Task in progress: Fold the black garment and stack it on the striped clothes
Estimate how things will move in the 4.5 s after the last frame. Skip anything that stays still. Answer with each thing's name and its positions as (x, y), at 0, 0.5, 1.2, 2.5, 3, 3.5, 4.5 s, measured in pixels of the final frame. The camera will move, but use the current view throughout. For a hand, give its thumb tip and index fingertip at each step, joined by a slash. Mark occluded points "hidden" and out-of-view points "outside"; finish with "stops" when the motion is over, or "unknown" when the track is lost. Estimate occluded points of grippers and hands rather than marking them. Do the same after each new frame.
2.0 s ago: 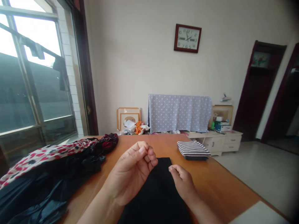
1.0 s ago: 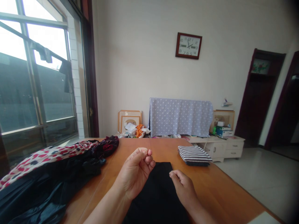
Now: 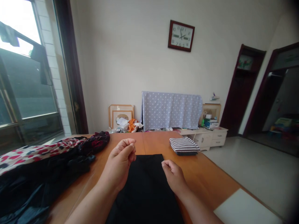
left hand: (135, 144)/(136, 142) (136, 156)/(137, 154) (136, 168)/(132, 161) (155, 161)/(153, 155) (162, 161)/(159, 154) (163, 161)/(159, 154) (132, 168)/(130, 167)
right hand: (164, 163)/(162, 166) (169, 160)/(165, 159) (169, 159)/(166, 161) (169, 159)/(165, 160) (170, 158)/(165, 160) (171, 158)/(167, 158) (169, 160)/(165, 160)

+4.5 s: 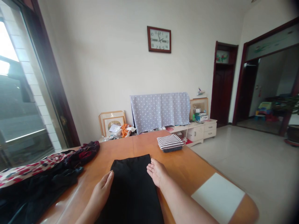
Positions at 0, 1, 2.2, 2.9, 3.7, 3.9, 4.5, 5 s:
left hand: (114, 173)/(115, 172) (114, 172)/(116, 171) (91, 173)/(97, 175) (96, 173)/(101, 175) (99, 173)/(102, 176) (101, 173)/(102, 177) (110, 174)/(111, 178) (115, 177)/(113, 182)
right hand: (152, 159)/(151, 160) (151, 160)/(150, 161) (152, 161)/(152, 162) (153, 161)/(152, 162) (153, 161)/(151, 162) (153, 161)/(152, 162) (149, 164)/(146, 166) (145, 169)/(144, 174)

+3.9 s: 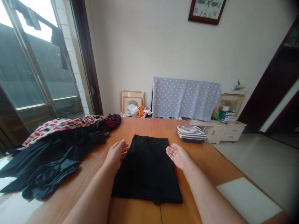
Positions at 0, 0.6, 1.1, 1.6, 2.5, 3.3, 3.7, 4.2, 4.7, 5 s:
left hand: (127, 141)/(126, 144) (135, 144)/(135, 147) (139, 147)/(137, 151) (136, 147)/(136, 149) (135, 146)/(135, 149) (133, 145)/(133, 148) (126, 142)/(129, 144) stops
right hand: (173, 144)/(171, 145) (170, 146)/(167, 147) (166, 149)/(164, 153) (166, 149)/(164, 153) (163, 152)/(162, 154) (164, 152)/(164, 154) (155, 145)/(156, 147) (143, 140)/(144, 137) (143, 143)/(143, 139) (142, 143)/(143, 140)

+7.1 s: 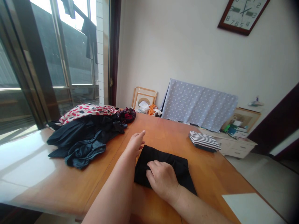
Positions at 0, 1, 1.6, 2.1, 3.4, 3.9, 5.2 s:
black garment: (164, 172) (164, 173) (166, 173) (167, 173) (167, 173) (167, 171) (173, 163)
left hand: (145, 131)/(144, 135) (163, 149)/(161, 147) (162, 151)/(160, 150) (160, 144)/(162, 144) (155, 145)/(153, 145) (150, 151)/(151, 150) (166, 156)/(163, 146)
right hand: (149, 171)/(148, 169) (186, 171)/(182, 168) (202, 194)/(197, 190) (192, 162)/(187, 161) (187, 151)/(184, 149) (186, 161)/(185, 160) (186, 154)/(184, 151)

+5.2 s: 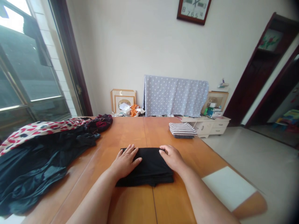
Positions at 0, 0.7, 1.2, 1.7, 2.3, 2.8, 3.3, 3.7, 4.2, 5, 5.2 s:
left hand: (141, 159)/(139, 149) (116, 139)/(117, 140) (122, 141)/(122, 146) (144, 176)/(144, 171) (136, 177)/(140, 173) (139, 176)/(139, 177) (144, 157)/(145, 151) (149, 166)/(145, 152) (149, 166)/(147, 153) unknown
right hand: (162, 151)/(159, 148) (163, 159)/(165, 162) (162, 164)/(164, 166) (168, 180)/(165, 172) (167, 169)/(166, 169) (164, 174)/(165, 175) (158, 153)/(154, 149) (151, 167)/(153, 153) (151, 167)/(153, 153) (164, 158)/(166, 150) (168, 166)/(170, 158)

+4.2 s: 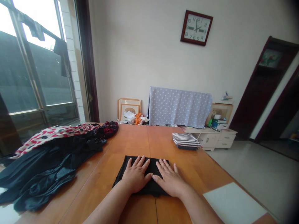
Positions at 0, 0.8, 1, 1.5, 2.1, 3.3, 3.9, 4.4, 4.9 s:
black garment: (149, 175) (149, 175) (149, 175) (149, 175) (149, 175) (147, 183) (145, 181) (146, 190) (138, 184)
right hand: (154, 175)/(157, 162) (167, 167)/(169, 159) (171, 176)/(173, 168) (175, 177)/(172, 173) (178, 178)/(174, 182) (184, 177)/(179, 180) (182, 179)/(178, 181) (182, 178)/(178, 180) (181, 178)/(177, 179)

